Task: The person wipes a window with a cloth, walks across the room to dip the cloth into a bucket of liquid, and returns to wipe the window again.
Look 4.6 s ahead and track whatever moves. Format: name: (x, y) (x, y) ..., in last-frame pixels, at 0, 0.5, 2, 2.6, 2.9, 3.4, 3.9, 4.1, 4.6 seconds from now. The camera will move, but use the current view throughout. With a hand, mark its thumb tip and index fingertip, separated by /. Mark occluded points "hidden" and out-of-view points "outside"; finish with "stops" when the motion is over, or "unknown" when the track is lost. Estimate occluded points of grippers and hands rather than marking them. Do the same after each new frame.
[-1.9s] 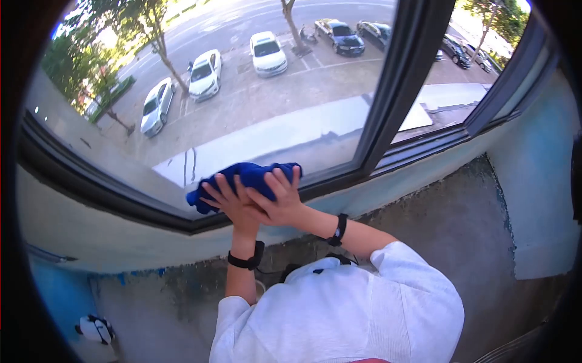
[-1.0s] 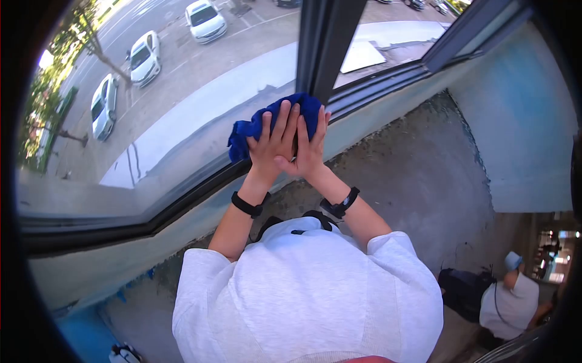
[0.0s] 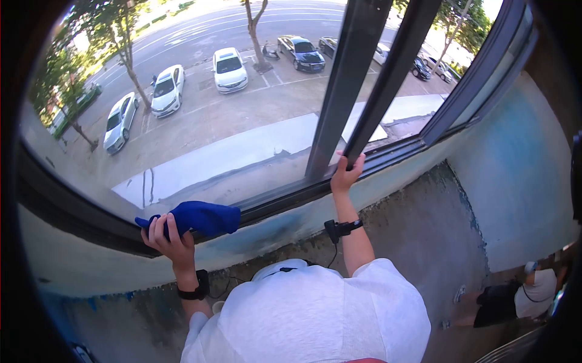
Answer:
blue cloth: (193, 219) (199, 227) (212, 180) (241, 191) (199, 194) (166, 214) (74, 162) (63, 151) (148, 206)
dark-framed sliding window pane: (223, 95) (327, 72) (402, 84) stops
left hand: (184, 228)/(168, 215) (185, 228)/(174, 218) (225, 188)/(193, 179) (244, 201)/(237, 185) (208, 201)/(197, 184) (170, 219)/(159, 207) (76, 163)/(55, 146) (61, 148)/(42, 130) (148, 204)/(131, 188)
right hand: (343, 156)/(349, 151) (384, 149)/(398, 146) (227, 194)/(232, 163) (261, 198)/(269, 177) (223, 199)/(234, 180) (179, 223)/(176, 207) (91, 167)/(79, 150) (82, 150)/(60, 139) (176, 208)/(158, 202)

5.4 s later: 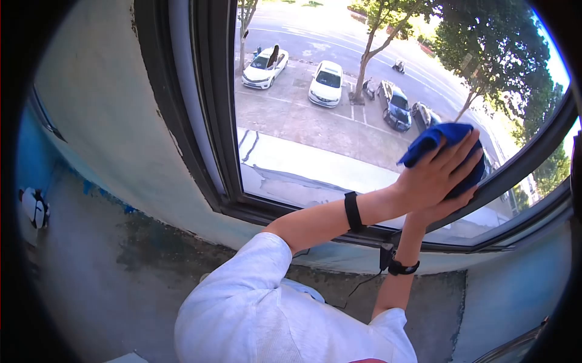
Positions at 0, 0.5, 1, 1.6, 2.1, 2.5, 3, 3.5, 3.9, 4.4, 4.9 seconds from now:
blue cloth: (446, 156) (342, 79) (273, 190) (454, 110) (355, 219) (484, 135) (364, 202) (413, 56) (296, 192) (354, 81) (365, 198)
left hand: (466, 181)/(476, 152) (371, 87)/(375, 43) (276, 193)/(275, 174) (462, 130)/(483, 97) (341, 221)/(350, 210) (479, 158)/(494, 127) (359, 209)/(370, 196) (408, 73)/(423, 35) (292, 198)/(294, 182) (339, 99)/(343, 56) (359, 204)/(369, 187)
right hand: (439, 159)/(476, 167) (364, 115)/(411, 93) (268, 212)/(290, 194) (471, 130)/(501, 125) (369, 225)/(376, 213) (491, 160)/(517, 148) (362, 216)/(387, 204) (428, 84)/(459, 60) (299, 205)/(315, 192) (356, 108)/(390, 80) (366, 214)/(385, 198)

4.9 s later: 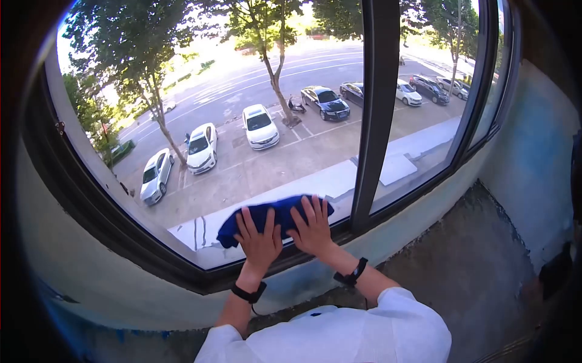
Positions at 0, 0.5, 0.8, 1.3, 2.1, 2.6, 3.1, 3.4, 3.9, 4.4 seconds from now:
blue cloth: (275, 218) (285, 185) (266, 235) (195, 212) (318, 257) (455, 263) (473, 223) (485, 196) (496, 138) (492, 99)
left hand: (277, 225)/(271, 208) (284, 194)/(273, 173) (256, 246)/(247, 233) (191, 226)/(163, 214) (313, 263)/(318, 257) (455, 259)/(467, 254) (468, 222)/(464, 216) (484, 191)/(478, 195) (496, 141)/(491, 135) (491, 102)/(491, 92)
right hand: (288, 229)/(291, 206) (297, 195)/(301, 172) (275, 245)/(273, 228) (198, 227)/(190, 208) (326, 268)/(333, 250) (455, 279)/(462, 260) (480, 224)/(480, 221) (496, 196)/(491, 192) (499, 138)/(498, 133) (493, 105)/(494, 94)

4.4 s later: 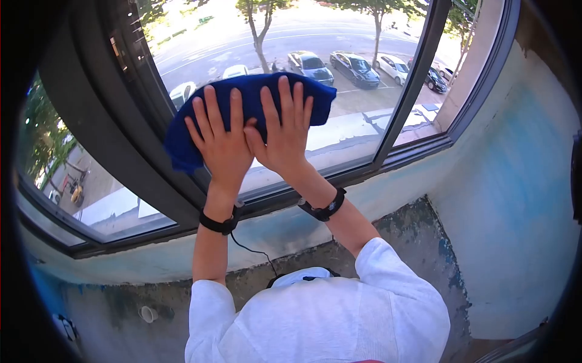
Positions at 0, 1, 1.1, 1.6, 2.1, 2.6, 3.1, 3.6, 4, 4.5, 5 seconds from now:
blue cloth: (250, 111) (328, 38) (345, 69) (352, 129) (315, 130) (253, 115) (256, 188) (220, 58) (272, 189) (234, 52) (320, 176)
left hand: (248, 119)/(235, 92) (357, 41)/(359, 11) (363, 78)/(363, 52) (350, 133)/(356, 115) (318, 138)/(316, 119) (252, 129)/(245, 104) (254, 195)/(251, 180) (227, 61)/(220, 23) (270, 195)/(264, 181) (235, 68)/(223, 34) (315, 183)/(316, 168)
right hand: (248, 129)/(264, 92) (364, 30)/(378, 4) (369, 67)/(384, 43) (362, 128)/(373, 106) (325, 141)/(332, 118) (261, 127)/(265, 97) (259, 196)/(261, 177) (241, 54)/(243, 20) (279, 192)/(277, 177) (251, 61)/(251, 26) (324, 177)/(324, 164)

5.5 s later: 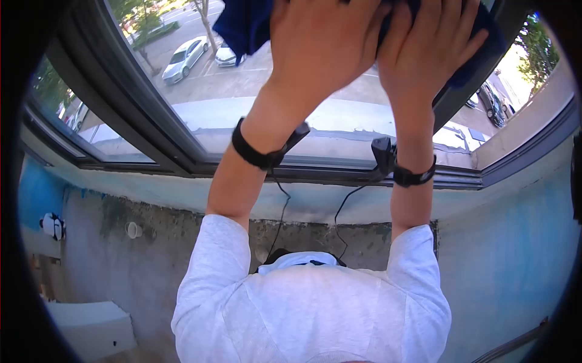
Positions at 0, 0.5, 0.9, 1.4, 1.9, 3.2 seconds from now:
blue cloth: (364, 23) (331, 158) (222, 140) (212, 145) (337, 160) (362, 125)
left hand: (374, 6)/outside (333, 168)/(343, 153) (223, 148)/(221, 129) (210, 152)/(190, 135) (341, 166)/(362, 157) (372, 136)/(378, 112)
right hand: (403, 17)/outside (339, 163)/(356, 147) (227, 149)/(237, 126) (210, 159)/(208, 137) (330, 151)/(355, 144) (359, 131)/(399, 116)

